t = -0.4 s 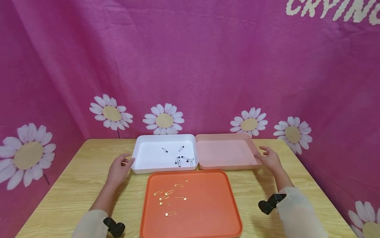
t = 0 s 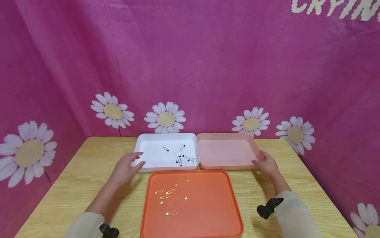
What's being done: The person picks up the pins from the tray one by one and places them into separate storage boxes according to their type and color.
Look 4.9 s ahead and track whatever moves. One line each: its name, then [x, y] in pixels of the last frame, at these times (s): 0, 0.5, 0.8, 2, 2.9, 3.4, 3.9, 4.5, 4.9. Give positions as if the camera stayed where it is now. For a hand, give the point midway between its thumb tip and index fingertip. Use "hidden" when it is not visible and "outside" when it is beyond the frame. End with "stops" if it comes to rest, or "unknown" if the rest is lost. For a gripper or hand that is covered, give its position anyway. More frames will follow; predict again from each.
gold safety pin: [159, 192] [159, 192] [159, 192] [160, 191] [168, 164] [179, 153] [187, 145] [198, 139] [206, 138]
left hand: [148, 156] [162, 180] [162, 188] [159, 189] [167, 166] [179, 155] [186, 147] [196, 139] [204, 137]

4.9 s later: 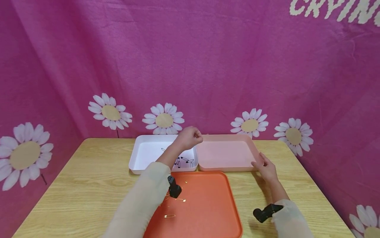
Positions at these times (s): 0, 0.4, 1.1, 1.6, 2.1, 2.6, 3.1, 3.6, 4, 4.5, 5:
gold safety pin: [205, 139] [209, 141] [211, 148] [208, 151] [205, 154] stops
left hand: [203, 138] [206, 139] [208, 146] [207, 146] [201, 149] [196, 153] [189, 162] [184, 183] [175, 202] [169, 211] [168, 210]

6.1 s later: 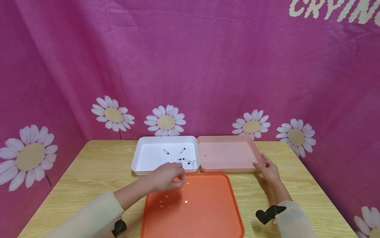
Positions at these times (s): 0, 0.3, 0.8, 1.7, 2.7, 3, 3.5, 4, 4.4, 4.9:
gold safety pin: [186, 182] [193, 175] [199, 166] hidden hidden [207, 163] stops
left hand: [185, 180] [192, 173] [197, 164] [206, 155] [207, 153] [209, 152] [201, 152] [196, 156] [193, 163] [184, 175]

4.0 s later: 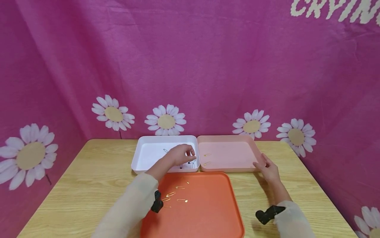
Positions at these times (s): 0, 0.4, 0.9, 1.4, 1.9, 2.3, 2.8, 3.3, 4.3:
gold safety pin: [166, 206] [166, 206] [166, 206] [166, 206] [166, 206] [166, 206] [166, 206] [165, 205] [181, 177]
left hand: [197, 156] [193, 163] [185, 175] [176, 188] [166, 198] [166, 202] [165, 201] [164, 200] [180, 176]

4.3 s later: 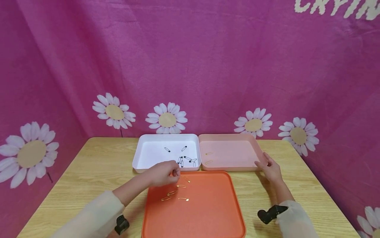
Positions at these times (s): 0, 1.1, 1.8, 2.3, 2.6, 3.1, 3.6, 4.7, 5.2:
gold safety pin: [182, 176] [203, 155] [209, 150] [211, 149] [207, 161] stops
left hand: [181, 175] [200, 155] [206, 150] [208, 147] [207, 148] [202, 151] [193, 157] [176, 180] [168, 193]

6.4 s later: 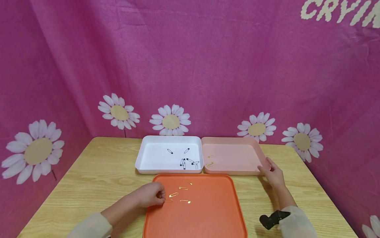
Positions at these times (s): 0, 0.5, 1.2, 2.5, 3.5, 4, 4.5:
gold safety pin: [168, 200] [166, 196] [172, 178] [193, 162] [208, 149] [213, 146] [214, 146]
left hand: [167, 197] [164, 194] [170, 177] [190, 161] [206, 149] [211, 145] [212, 144]

